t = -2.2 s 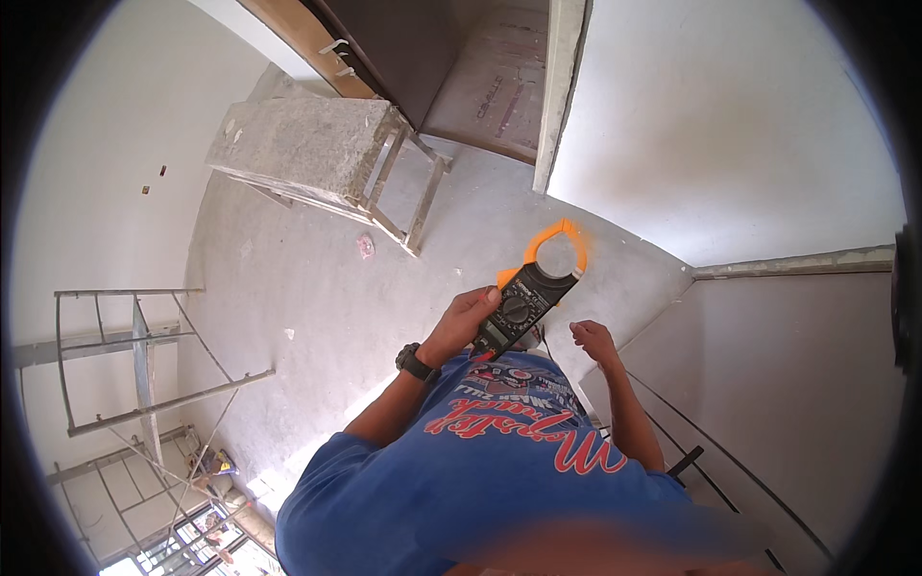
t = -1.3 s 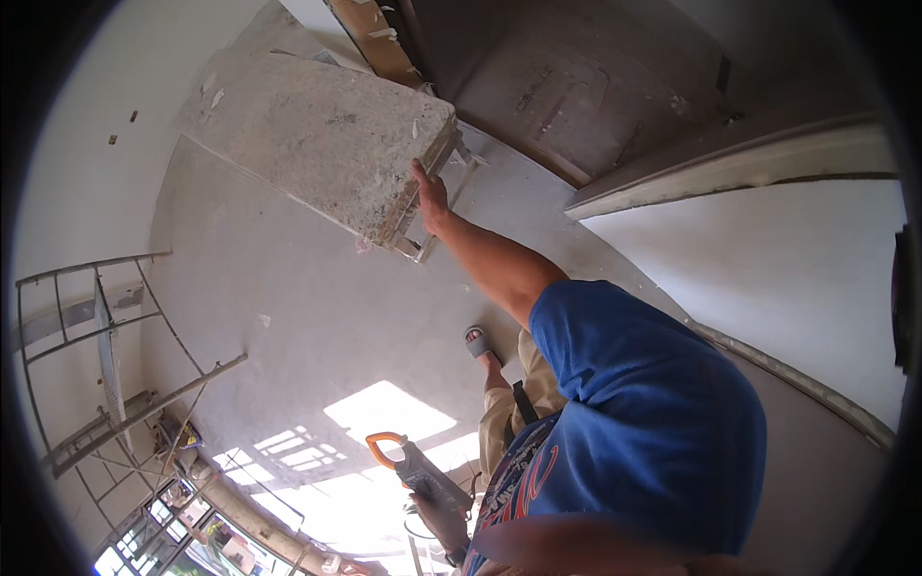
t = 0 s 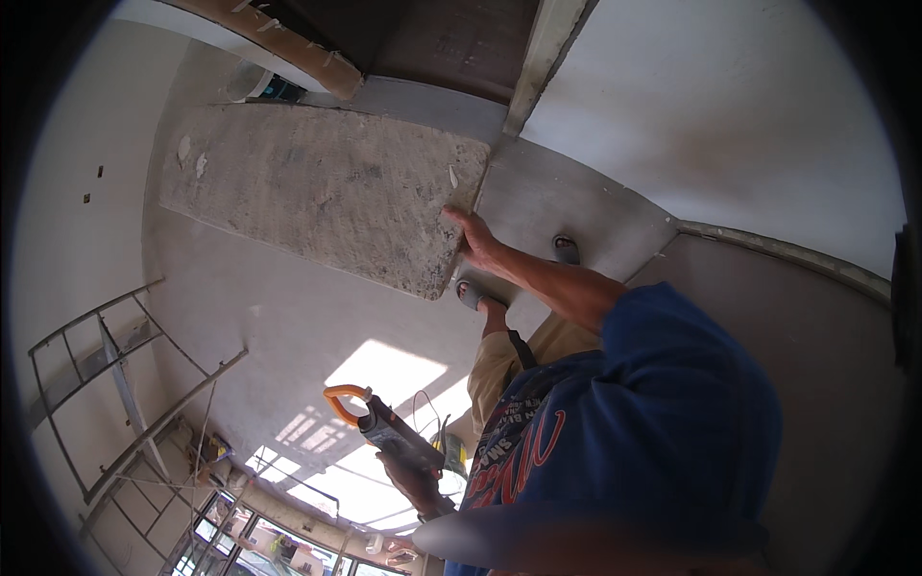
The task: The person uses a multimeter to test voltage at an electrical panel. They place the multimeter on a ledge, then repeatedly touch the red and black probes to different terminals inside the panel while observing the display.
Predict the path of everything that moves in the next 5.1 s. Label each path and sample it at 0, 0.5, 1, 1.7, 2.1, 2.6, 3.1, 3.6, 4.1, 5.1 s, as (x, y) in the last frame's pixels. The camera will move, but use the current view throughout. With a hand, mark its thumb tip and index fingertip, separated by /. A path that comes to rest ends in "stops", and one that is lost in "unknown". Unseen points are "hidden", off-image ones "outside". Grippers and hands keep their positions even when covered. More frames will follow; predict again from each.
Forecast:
black clamp multimeter with orange jaws: (392, 435) (472, 403) (533, 337) (611, 216) (643, 184) (634, 180) (631, 181) (674, 189) stops
dusty grey wooden bench: (329, 190) (469, 197) (523, 178) (509, 178) stops
red test probe with lead: hidden hidden hidden hidden hidden (703, 248) (800, 323) hidden hidden (889, 350)
black test probe with lead: hidden hidden hidden hidden (694, 204) (708, 237) (796, 293) hidden hidden hidden
left hand: (379, 453)/(395, 440) (545, 419)/(552, 404) (664, 328)/(661, 327) (684, 222)/(681, 231) (701, 197)/(690, 206) (719, 239)/(699, 246) (822, 311)/(781, 295) unknown
right hand: (445, 208)/(439, 208) (657, 228)/(639, 226) (711, 204)/(691, 204) (704, 225)/(684, 215) (729, 191)/(712, 182) (727, 181)/(715, 175) (706, 184)/(707, 179) (823, 253)/(821, 236) unknown

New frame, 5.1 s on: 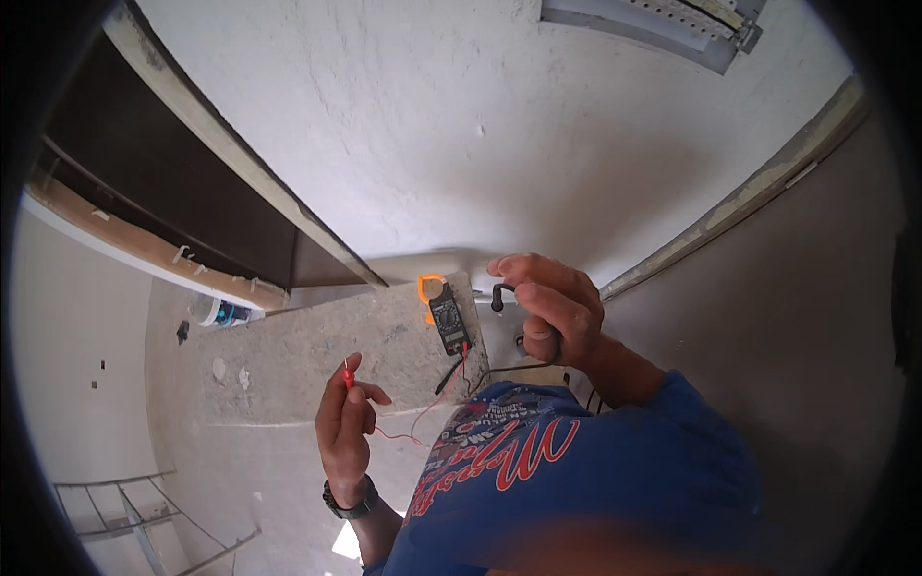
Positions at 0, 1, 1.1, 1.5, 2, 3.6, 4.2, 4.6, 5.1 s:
dusty grey wooden bench: (334, 353) (346, 354) (351, 352) (353, 341) (351, 332) (331, 363) stops
red test probe with lead: (349, 379) (376, 412) (380, 408) (386, 399) (383, 388) (342, 394) (186, 440) (209, 374) (340, 240)
black test probe with lead: (498, 298) (502, 321) (504, 323) (483, 324) (470, 318) (495, 243) (439, 202) (383, 219) (308, 248)
left hand: (351, 387)/(354, 357) (372, 405)/(376, 407) (376, 402)/(379, 403) (378, 391)/(385, 389) (374, 380)/(384, 381) (343, 404)/(342, 389) (200, 464)/(198, 452) (192, 367)/(197, 360) (365, 285)/(328, 263)
right hand: (525, 318)/(521, 288) (470, 283)/(467, 286) (475, 288)/(475, 293) (462, 287)/(465, 300) (453, 278)/(461, 296) (451, 295)/(440, 289) (450, 227)/(435, 168) unknown

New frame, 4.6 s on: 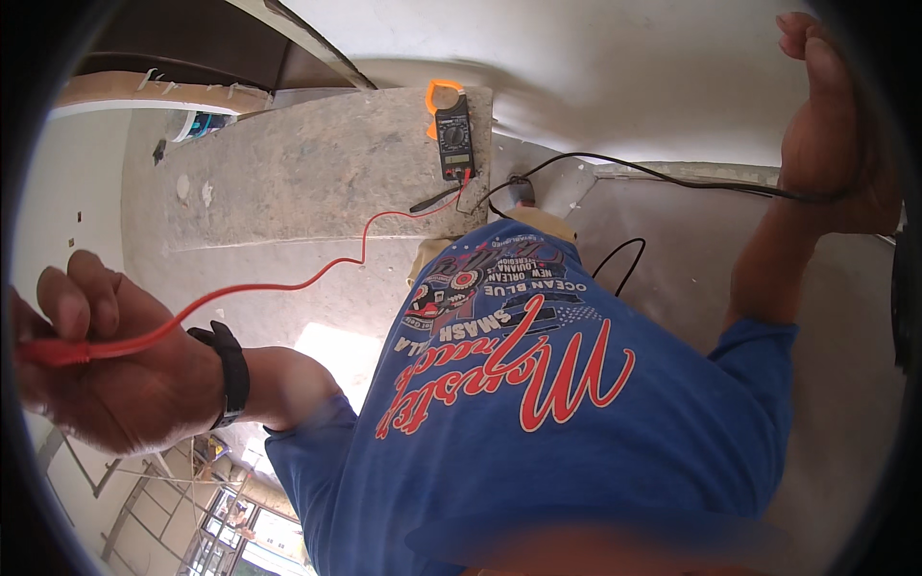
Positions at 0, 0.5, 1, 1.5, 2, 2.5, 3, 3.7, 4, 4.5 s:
red test probe with lead: (50, 351) outside (841, 174) (747, 125) (686, 107) (609, 215) (703, 34) (730, 101) (646, 37) (475, 120)
black test probe with lead: hidden hidden hidden outside (258, 79) (171, 237) (170, 278) (385, 178) (418, 145) (395, 180)

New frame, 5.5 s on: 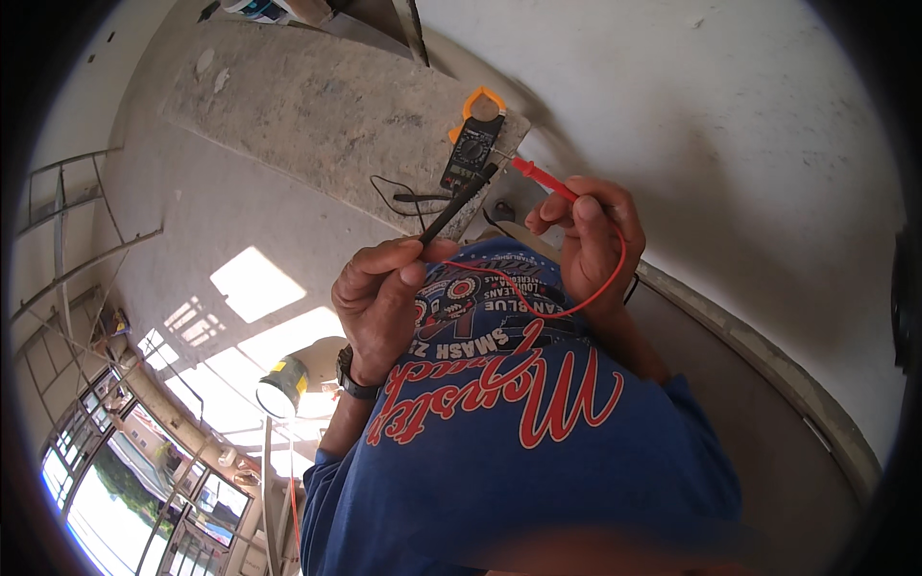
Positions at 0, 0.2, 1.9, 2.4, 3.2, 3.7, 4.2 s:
red test probe with lead: (545, 179) (622, 166) hidden hidden hidden hidden (887, 326)
black test probe with lead: (458, 204) (481, 153) hidden hidden hidden hidden (898, 292)
left hand: (411, 275)/(411, 246) (431, 258)/(439, 215) unknown
right hand: (586, 200)/(570, 185) (666, 208)/(659, 181) unknown

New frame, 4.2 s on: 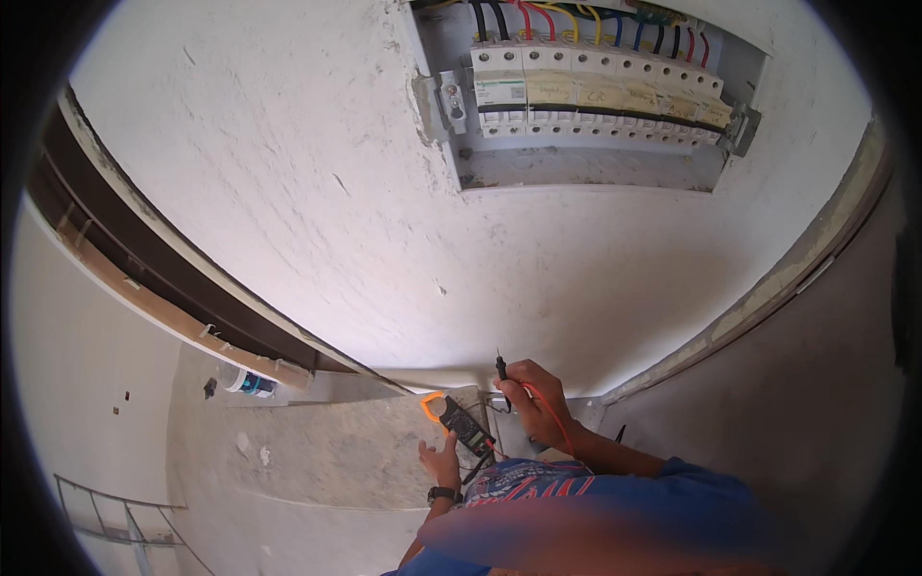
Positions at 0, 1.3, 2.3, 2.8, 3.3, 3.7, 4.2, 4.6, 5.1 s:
black clamp multimeter with orange jaws: (461, 423) (450, 425) (438, 371) (533, 233) (546, 200) (549, 214) (460, 309) (441, 349) (419, 439)
red test probe with lead: (524, 387) (539, 362) (654, 327) (725, 311) (731, 295) (714, 290) (649, 322) (567, 379) (606, 336)
black test probe with lead: (503, 377) (515, 358) (691, 329) (758, 317) (761, 298) (750, 295) (690, 322) (596, 359) (634, 338)
left hand: (453, 436)/(420, 443) (476, 414)/(438, 419) (483, 397)/(485, 317) (607, 275)/(660, 192) (636, 230)/(677, 167) (608, 245)/(660, 186) (498, 364)/(496, 307) (476, 409)/(444, 378) (404, 481)/(402, 444)
right hand: (505, 386)/(506, 382) (521, 371)/(520, 363) (695, 336)/(666, 329) (765, 322)/(740, 313) (769, 307)/(742, 294) (756, 304)/(727, 291) (702, 333)/(670, 314) (610, 363)/(582, 367) (636, 346)/(609, 323)

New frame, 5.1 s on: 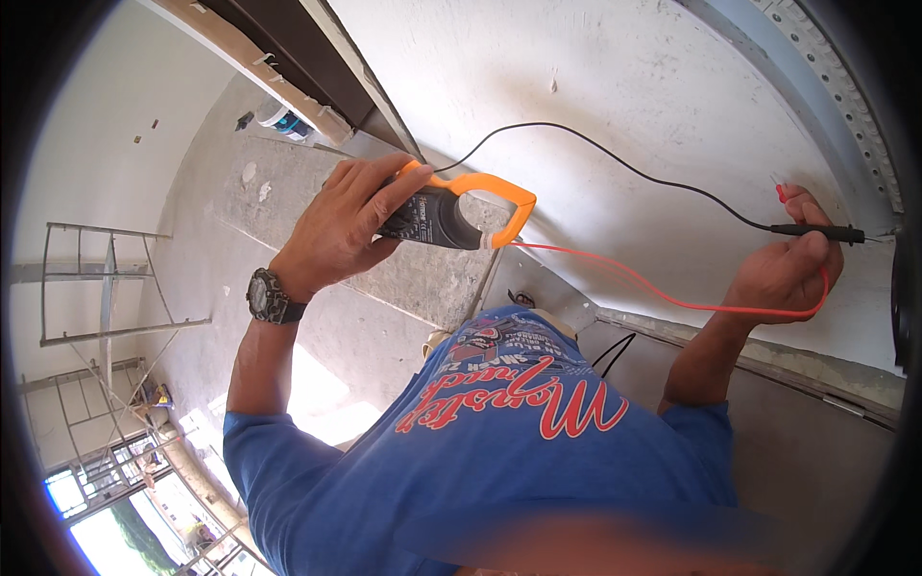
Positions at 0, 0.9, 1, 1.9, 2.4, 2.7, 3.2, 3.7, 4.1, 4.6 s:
black clamp multimeter with orange jaws: (428, 216) (406, 145) (445, 178) (453, 211) (451, 209) (447, 208) (439, 202) (446, 212) (456, 211) (457, 206)
red test probe with lead: (787, 199) (687, 244) (674, 172) (660, 59) outside (765, 84) (663, 138) (542, 177) (550, 192) (532, 188)
black test probe with lead: (817, 232) (727, 359) (704, 222) (655, 26) outside (730, 3) (647, 83) (537, 143) (548, 157) (526, 155)
left hand: (387, 231)/(417, 164) (430, 155)/(398, 131) (465, 192)/(432, 168) (466, 228)/(437, 201) (464, 231)/(430, 200) (463, 226)/(427, 194) (455, 221)/(422, 190) (459, 228)/(431, 202) (468, 226)/(440, 201) (467, 218)/(440, 198)
right hand: (823, 240)/(790, 192) (747, 441)/(747, 306) (745, 300)/(730, 197) unknown

